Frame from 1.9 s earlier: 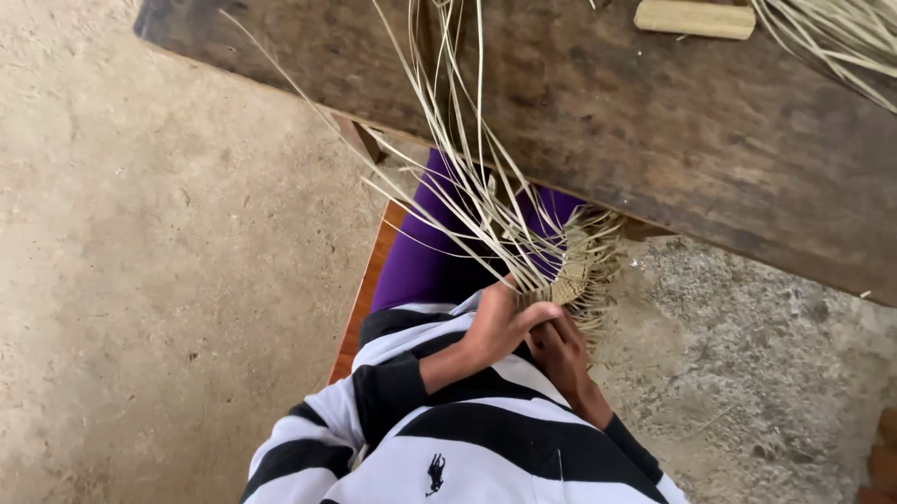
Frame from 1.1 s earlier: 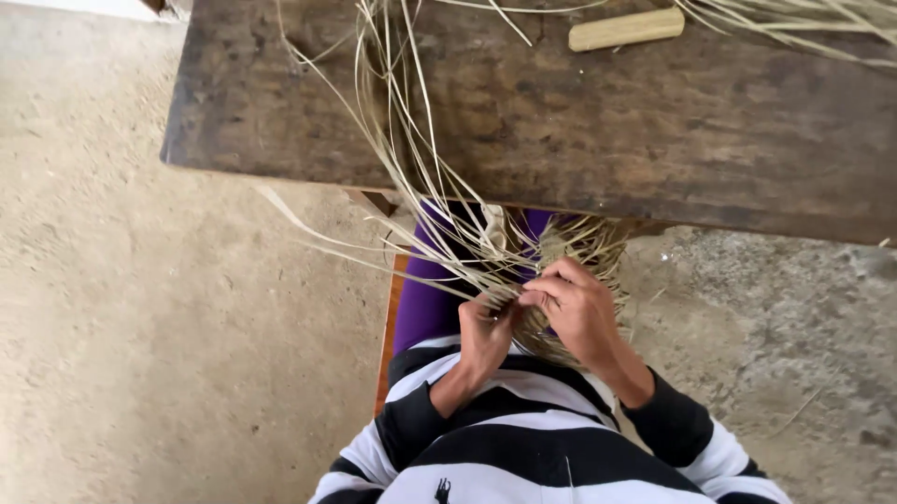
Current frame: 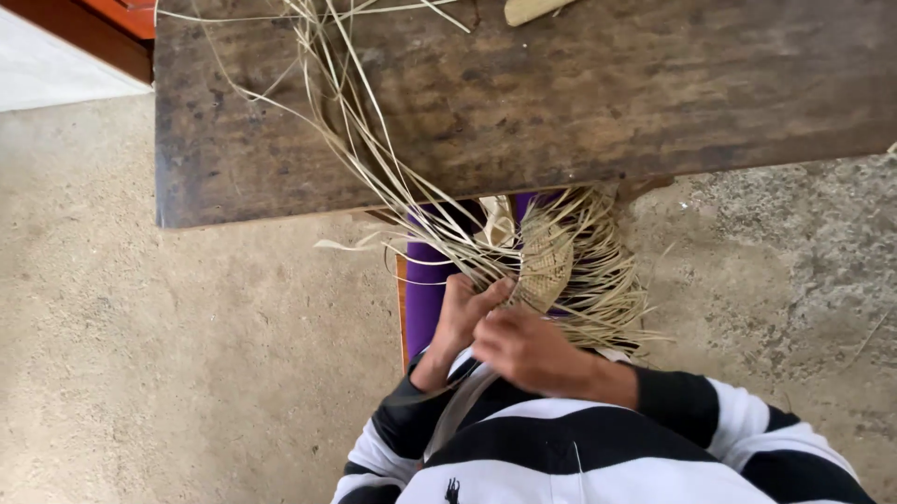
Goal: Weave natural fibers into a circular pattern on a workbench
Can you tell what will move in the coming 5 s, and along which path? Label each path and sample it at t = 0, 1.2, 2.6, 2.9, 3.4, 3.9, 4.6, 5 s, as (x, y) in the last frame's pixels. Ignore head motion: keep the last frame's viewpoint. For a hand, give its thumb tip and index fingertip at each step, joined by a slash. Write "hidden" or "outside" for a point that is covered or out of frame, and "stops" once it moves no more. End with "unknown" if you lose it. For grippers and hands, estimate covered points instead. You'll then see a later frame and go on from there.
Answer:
round woven straw piece with loose fiber ends: (544, 262) (538, 264) (506, 267) (513, 268) (502, 277) stops
left hand: (518, 275)/(502, 303) (504, 276)/(464, 300) (473, 301)/(474, 308) (468, 304)/(479, 311) (471, 309)/(476, 313) (474, 307)/(484, 314) (470, 296)/(474, 309) (476, 297)/(483, 305)
right hand: (485, 344)/(481, 354) (414, 366)/(413, 368) (473, 334)/(474, 334) (542, 276)/(543, 271) (531, 295)/(525, 267) (548, 300)/(523, 265) (535, 289)/(520, 264) (543, 284)/(502, 270)

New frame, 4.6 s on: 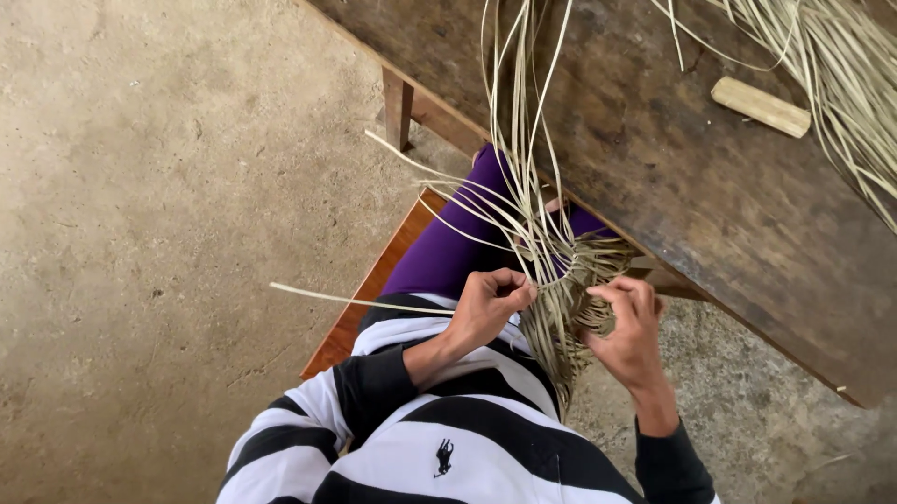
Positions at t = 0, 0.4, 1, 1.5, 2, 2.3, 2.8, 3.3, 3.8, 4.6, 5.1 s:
left hand: (536, 287)/(529, 299) (542, 292)/(540, 303) (545, 300)/(545, 303) (538, 294)/(537, 296) (537, 292)/(536, 296) (530, 297)/(533, 294) (530, 299)/(522, 296) (529, 302)/(534, 298) (525, 311)/(531, 308) (521, 286)/(528, 288) (531, 284)/(540, 281)
right hand: (574, 317)/(589, 291) (581, 318)/(570, 285) (547, 328)/(560, 301) (624, 333)/(625, 290) (530, 289)/(538, 287) (531, 296)/(540, 299) (526, 323)/(529, 321) (535, 310)/(539, 311) (526, 290)/(530, 292) (535, 306)/(528, 297) (528, 271)/(553, 260)

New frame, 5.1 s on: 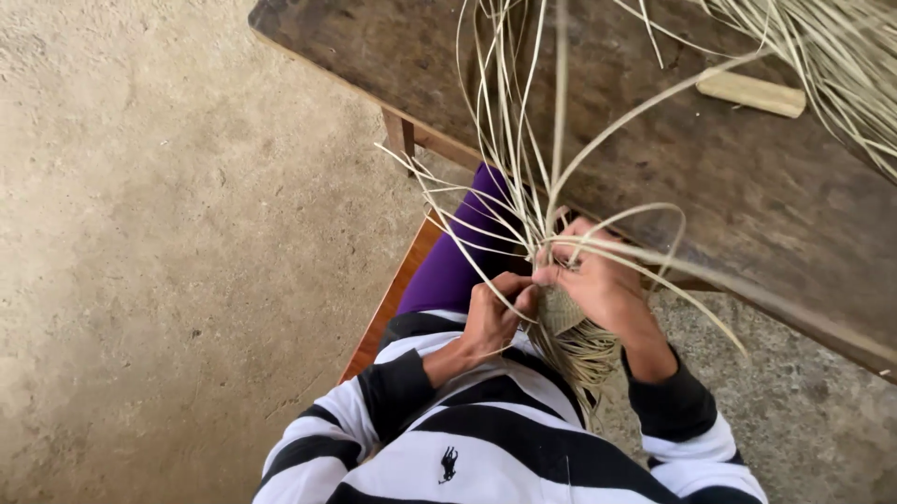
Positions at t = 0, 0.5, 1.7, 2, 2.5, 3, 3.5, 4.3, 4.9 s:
round woven straw piece with loose fiber ends: (562, 302) (562, 302) (558, 297) (567, 296) (571, 286) (565, 294) (569, 290) (554, 307) (559, 312)
left hand: (532, 289)/(541, 285) (529, 295)/(538, 287) (526, 286)/(530, 287) (533, 287)/(533, 282) (532, 288)/(532, 299) (530, 293)/(526, 299) (530, 280)/(532, 296) (516, 300)/(510, 306) (522, 301)/(514, 312)
right hand: (525, 276)/(549, 263) (527, 289)/(535, 285) (527, 286)/(537, 286) (538, 297)/(541, 297) (533, 306)/(534, 306) (534, 280)/(541, 282) (550, 307)/(546, 306) (535, 273)/(544, 285) (524, 276)/(531, 283)

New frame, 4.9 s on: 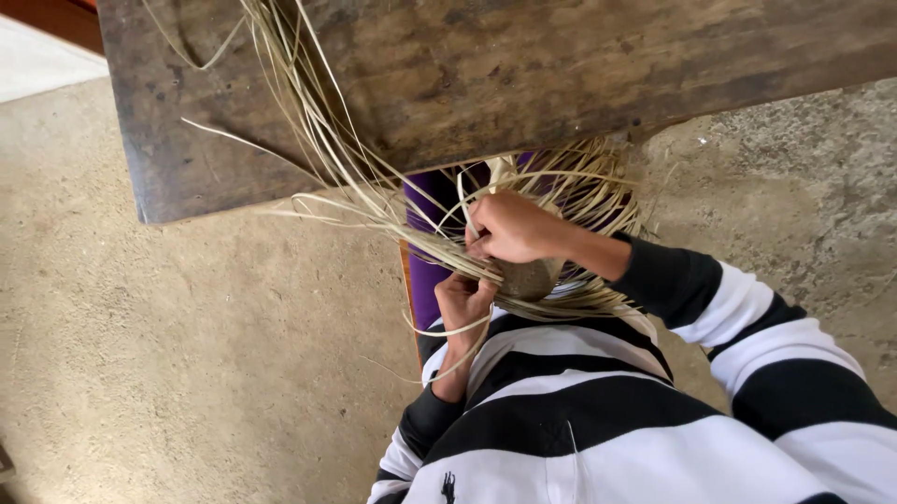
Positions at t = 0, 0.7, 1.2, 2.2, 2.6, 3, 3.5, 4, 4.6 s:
round woven straw piece with loose fiber ends: (528, 259) (528, 256) (527, 255) (527, 240) (531, 237) (529, 231) (532, 238) (526, 226) (535, 227)
left hand: (491, 271)/(492, 285) (482, 270)/(486, 289) (499, 265)/(499, 277) (493, 262)/(486, 285) (497, 260)/(494, 277) (505, 262)/(501, 269) (492, 267)/(465, 249) (461, 225)/(465, 247) (483, 226)/(475, 230)
right hand: (469, 254)/(482, 254) (501, 275)/(513, 271) (477, 251)/(473, 252) (526, 261)/(527, 261) (521, 288)/(535, 296) (493, 336)/(498, 249) (480, 306)/(478, 286) (556, 295)/(579, 302) (602, 266)/(596, 245)

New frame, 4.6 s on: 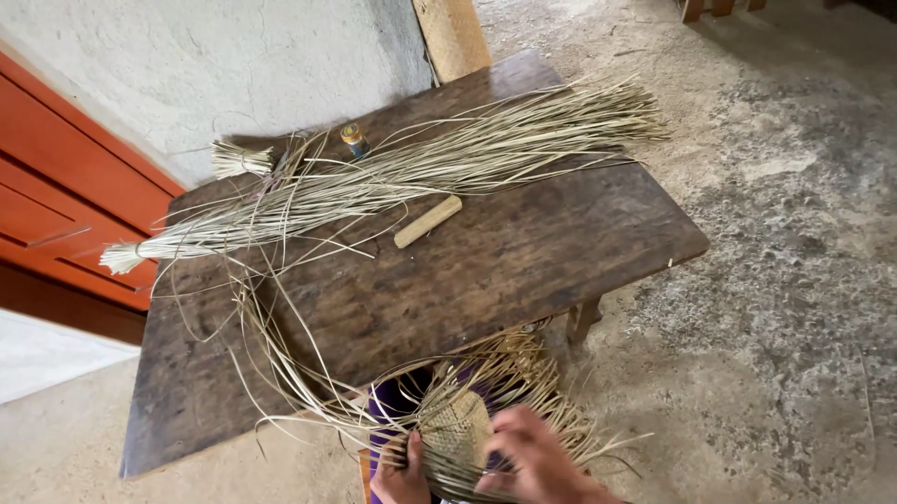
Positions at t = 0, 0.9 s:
right hand: (501, 448)/(498, 432) (442, 490)/(454, 486)

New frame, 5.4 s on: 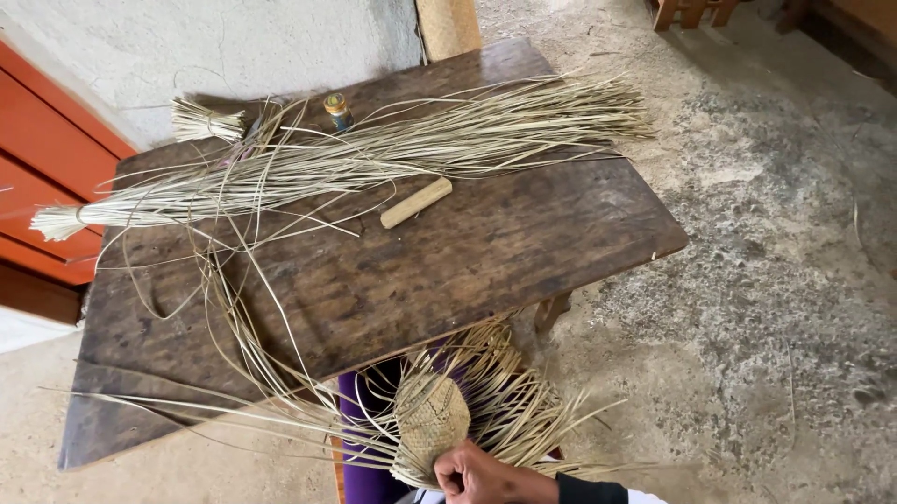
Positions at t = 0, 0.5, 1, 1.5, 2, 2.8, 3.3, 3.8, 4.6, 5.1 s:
round woven straw piece with loose fiber ends: (432, 416) (432, 413) (435, 415) (435, 413) (432, 416) (415, 412) (411, 421) (427, 418) (439, 410) (416, 419)
right hand: (456, 493)/(462, 491) outside/(463, 489) (444, 503)/(466, 488) (442, 496)/(465, 491) (443, 483)/(463, 484) (416, 430)/(414, 430) (394, 427)/(395, 424) (397, 433)/(399, 421) outside outside

